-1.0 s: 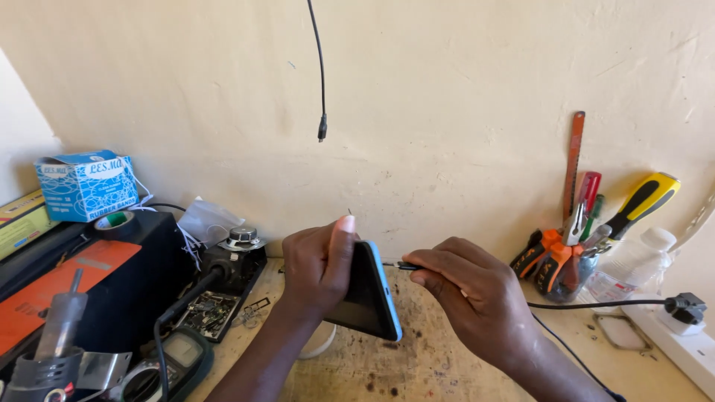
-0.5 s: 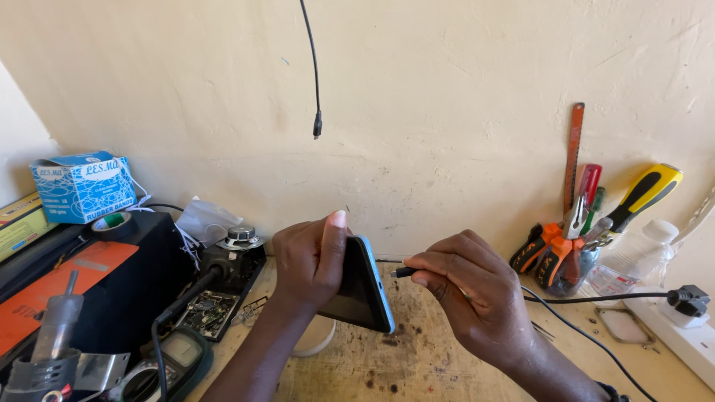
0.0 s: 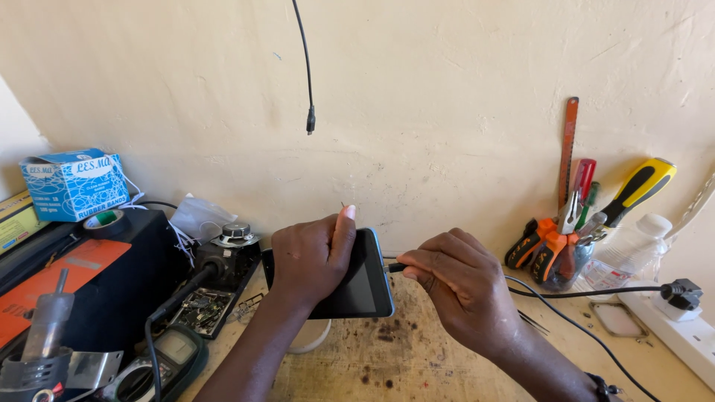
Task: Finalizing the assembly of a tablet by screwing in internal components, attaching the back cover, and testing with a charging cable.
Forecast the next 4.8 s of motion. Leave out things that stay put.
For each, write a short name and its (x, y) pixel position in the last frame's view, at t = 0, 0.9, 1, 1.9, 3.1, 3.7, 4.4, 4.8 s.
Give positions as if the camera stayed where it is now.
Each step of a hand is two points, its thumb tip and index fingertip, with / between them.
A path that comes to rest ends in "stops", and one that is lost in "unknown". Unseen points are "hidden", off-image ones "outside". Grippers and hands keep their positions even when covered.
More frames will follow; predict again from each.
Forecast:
black tablet with blue back cover: (341, 281) (338, 287) (338, 288) (338, 289) (399, 352) (403, 361) stops
black charging cable: (398, 267) (401, 278) (401, 280) (394, 280) (505, 368) stops
small green precision screwdriver: hidden hidden hidden hidden (484, 311) (478, 276) (437, 278) (389, 243)
black tweezers: (531, 320) (531, 320) (531, 320) (531, 320) (531, 320) (531, 320) (531, 320) (509, 306)
left hand: (350, 214)/(328, 255) (361, 221)/(339, 261) (362, 223)/(339, 262) (359, 222)/(338, 263) (441, 290)/(409, 321) (440, 311)/(421, 316) (443, 277)/(436, 271) (397, 255)/(398, 260)
right hand: (406, 268)/(400, 255) (406, 273)/(403, 271) (406, 274)/(401, 271) (402, 271)/(398, 270) (464, 291)/(485, 289) (465, 258)/(483, 268) (438, 261)/(429, 264) (501, 307)/(508, 299)

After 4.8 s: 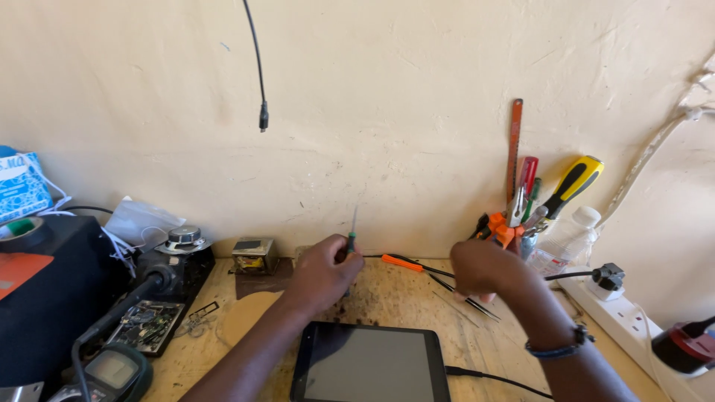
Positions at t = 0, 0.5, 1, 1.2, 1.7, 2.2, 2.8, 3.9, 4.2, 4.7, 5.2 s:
small green precision screwdriver: (351, 242) (363, 244) (366, 244) (367, 243) (367, 244) (373, 245) (599, 140) (543, 187) stops
black tweezers: (467, 299) (483, 197) (573, 173) (545, 196) (522, 231) hidden hidden hidden hidden hidden hidden
left hand: (359, 254)/(361, 259) (359, 257)/(360, 227) (368, 257)/(385, 253) (368, 258)/(384, 254) (368, 259)/(384, 255) (372, 236)/(400, 241) (358, 230)/(375, 243) (347, 232)/(361, 236) (350, 240)/(360, 238) (352, 242)/(362, 240) (357, 245)/(367, 247)
right hand: (460, 299)/(466, 291) (479, 212)/(484, 175) (557, 184)/(585, 142) (546, 198)/(542, 177) (526, 210)/(511, 209) (382, 270)/(372, 259) (593, 134)/(638, 101) (476, 209)/(465, 207) (448, 295)/(447, 297) (457, 303)/(456, 300) (445, 307)/(448, 303)

